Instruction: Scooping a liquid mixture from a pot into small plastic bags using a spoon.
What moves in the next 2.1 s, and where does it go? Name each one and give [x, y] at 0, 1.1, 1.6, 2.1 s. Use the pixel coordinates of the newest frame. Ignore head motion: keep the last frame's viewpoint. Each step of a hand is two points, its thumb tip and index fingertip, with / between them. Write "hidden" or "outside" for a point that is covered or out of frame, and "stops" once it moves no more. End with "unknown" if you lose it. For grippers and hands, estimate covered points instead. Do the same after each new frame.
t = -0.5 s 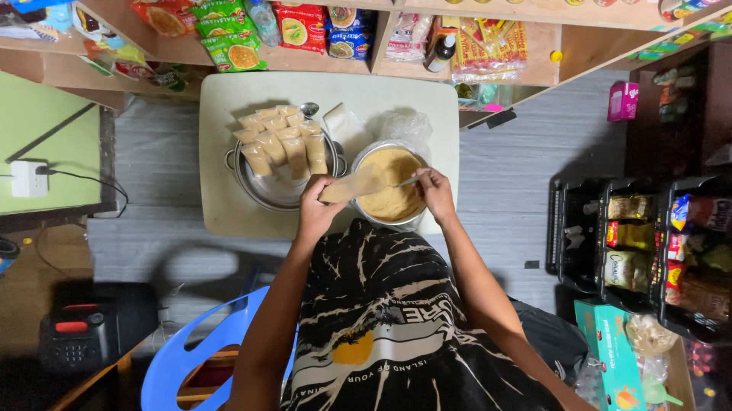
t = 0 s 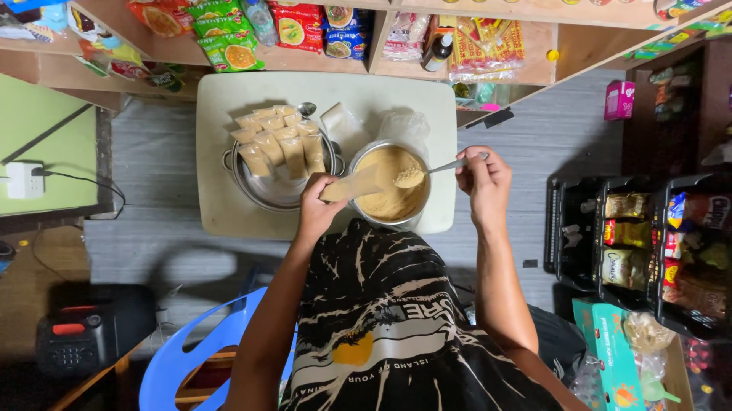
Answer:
metal spoon: [440, 168] [411, 180] [404, 162] [391, 183]
right hand: [474, 152]/[461, 158] [438, 179]/[434, 176] [427, 153]/[419, 156] [398, 173]/[393, 180]

